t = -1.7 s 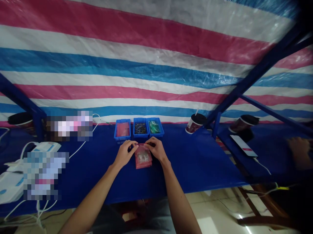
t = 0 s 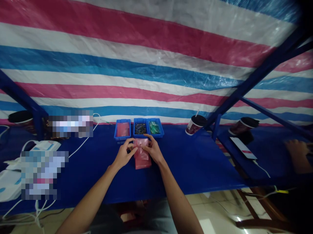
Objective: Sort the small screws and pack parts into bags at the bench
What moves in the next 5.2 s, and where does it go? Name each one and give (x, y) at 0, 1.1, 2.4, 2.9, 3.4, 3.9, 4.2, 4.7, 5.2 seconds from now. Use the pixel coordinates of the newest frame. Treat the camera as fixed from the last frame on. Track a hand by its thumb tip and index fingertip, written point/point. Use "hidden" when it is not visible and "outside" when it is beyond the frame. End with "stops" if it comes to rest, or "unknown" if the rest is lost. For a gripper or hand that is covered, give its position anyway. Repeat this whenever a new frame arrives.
pink plastic parts bag: (141, 149) (120, 131) (124, 129) (124, 129) (124, 129) (124, 129) (124, 129) hidden hidden
pink plastic parts bag: (143, 162) (143, 162) (143, 156) (144, 151) (141, 148) (140, 148) (137, 141) (124, 129) (126, 131)
left hand: (137, 148)/(137, 142) (116, 129)/(112, 123) (127, 131)/(129, 128) (140, 147)/(140, 141) (138, 146)/(137, 147) (139, 146)/(139, 147) (132, 140)/(130, 142) (116, 131)/(124, 130) (126, 130)/(130, 127)
right hand: (142, 145)/(144, 135) (151, 137)/(150, 138) (145, 144)/(144, 142) (148, 139)/(148, 138) (141, 145)/(142, 148) (142, 145)/(142, 148) (145, 142)/(143, 144) (150, 139)/(146, 142) (147, 140)/(148, 145)

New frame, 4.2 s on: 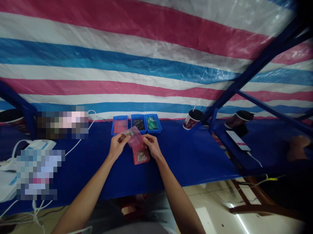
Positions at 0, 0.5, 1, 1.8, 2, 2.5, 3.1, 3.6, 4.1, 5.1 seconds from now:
pink plastic parts bag: (134, 137) (120, 126) (123, 128) (120, 126) (120, 126) (120, 126) (120, 126) (120, 126) hidden hidden
pink plastic parts bag: (141, 155) (141, 155) (141, 155) (139, 149) (138, 143) (136, 138) (136, 139) (133, 135) (120, 127) (119, 128)
left hand: (129, 137)/(127, 138) (113, 129)/(121, 127) (123, 127)/(127, 124) (137, 141)/(132, 130) (138, 144)/(137, 143) (135, 142)/(136, 140) (135, 142)/(134, 141) (129, 134)/(129, 133) (110, 131)/(120, 130) (134, 141)/(135, 141)
right hand: (142, 138)/(140, 140) (148, 135)/(143, 138) (144, 137)/(145, 141) (143, 137)/(144, 139) (144, 136)/(144, 137) (138, 141)/(137, 143) (137, 146)/(135, 144) (139, 141)/(139, 141) (140, 139)/(140, 142) (141, 144)/(145, 146)

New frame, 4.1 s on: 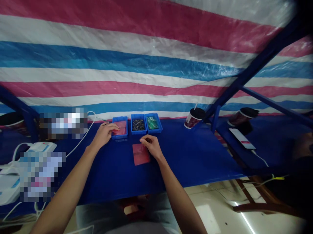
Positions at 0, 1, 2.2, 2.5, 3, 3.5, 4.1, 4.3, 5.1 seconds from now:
pink plastic parts bag: (141, 154) (141, 154) (140, 153) (138, 152) (137, 149) (136, 147) (135, 144) (138, 143) (134, 143)
left hand: (111, 132)/(120, 131) (134, 142)/(136, 141) (133, 144)/(133, 138) (132, 142)/(129, 135) (136, 145)/(133, 137) (134, 144)/(130, 136) (133, 145)/(134, 143) (130, 140)/(131, 134) (135, 145)/(134, 142)
right hand: (141, 140)/(141, 142) (142, 145)/(146, 146) (138, 146)/(139, 140) (139, 143)/(142, 143) (140, 142)/(142, 137) (137, 143)/(140, 135) (139, 144)/(138, 143) (142, 142)/(141, 142) (138, 143)/(140, 147)

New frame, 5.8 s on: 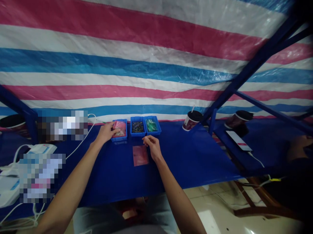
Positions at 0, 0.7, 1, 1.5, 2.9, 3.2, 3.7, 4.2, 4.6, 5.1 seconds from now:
pink plastic parts bag: (140, 155) (140, 155) (140, 156) (140, 157) (143, 143) (143, 147) (140, 147) (136, 148) stops
left hand: (120, 130)/(118, 125) (120, 130)/(120, 120) (120, 135)/(123, 127) (122, 132)/(123, 122) (141, 142)/(140, 142) (140, 145)/(142, 148) (123, 130)/(123, 126) (124, 133)/(124, 125) (134, 145)/(134, 144) (136, 148)/(136, 147)
right hand: (145, 138)/(143, 140) (145, 139)/(145, 141) (141, 150)/(144, 143) (144, 148)/(146, 148) (156, 133)/(152, 140) (144, 140)/(143, 140) (142, 146)/(141, 137) (140, 147)/(139, 141) (138, 148)/(138, 141) (136, 147)/(135, 147)

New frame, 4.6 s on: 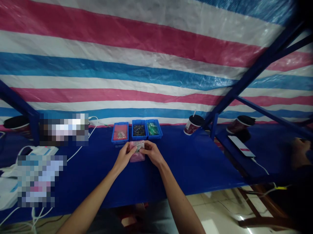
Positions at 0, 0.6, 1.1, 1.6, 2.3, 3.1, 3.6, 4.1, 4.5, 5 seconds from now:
pink plastic parts bag: (137, 151) (137, 153) (136, 154) (135, 153) (121, 131) (125, 131) stops
small blue plastic bin: (139, 130) (139, 130) (139, 130) (139, 130) (139, 130) (139, 130) (139, 130) (139, 130) (139, 132) (138, 136)
pile of small dark screws: (139, 131) (139, 131) (139, 131) (139, 131) (139, 131) (139, 131) (139, 131) (139, 131) (138, 134) (137, 141)
left hand: (136, 148)/(135, 147) (137, 151)/(137, 150) (138, 153)/(137, 154) (137, 152)/(137, 152) (120, 127)/(117, 130) (124, 131)/(126, 128) (135, 121)/(137, 118) (134, 121)/(134, 121) (133, 121)/(133, 121) (132, 129)/(134, 129)
right hand: (140, 151)/(139, 144) (138, 150)/(137, 150) (139, 147)/(143, 154) (138, 149)/(140, 153) (138, 149)/(137, 150) (141, 146)/(139, 142) (140, 148)/(138, 148) (131, 164)/(130, 159) (132, 159)/(127, 156) (131, 159)/(127, 157)

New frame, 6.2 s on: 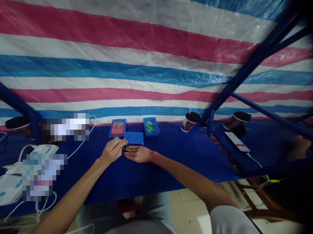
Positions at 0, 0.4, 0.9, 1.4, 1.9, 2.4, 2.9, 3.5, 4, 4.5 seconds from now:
small blue plastic bin: (134, 138) (131, 140) (132, 138) (134, 133) (135, 129) stops
pile of small dark screws: hidden hidden hidden (136, 148) (136, 147) (134, 149) (137, 151) (137, 153) (140, 152) (141, 153)
left hand: (124, 144)/(128, 142) (121, 147)/(126, 145) (122, 144)/(125, 142) (126, 132)/(129, 130) (131, 118)/(132, 119) (126, 118)/(126, 117) (134, 173)/(130, 147) (142, 159)/(141, 142) (143, 158)/(141, 142) (143, 164)/(142, 143)
right hand: (129, 158)/(124, 156) (130, 159)/(124, 158) (129, 160)/(124, 158) (129, 160)/(124, 158) (129, 159)/(124, 157) (130, 162)/(125, 155) (147, 159)/(149, 141) (140, 149)/(142, 139) (149, 143)/(147, 138) (151, 146)/(147, 144)

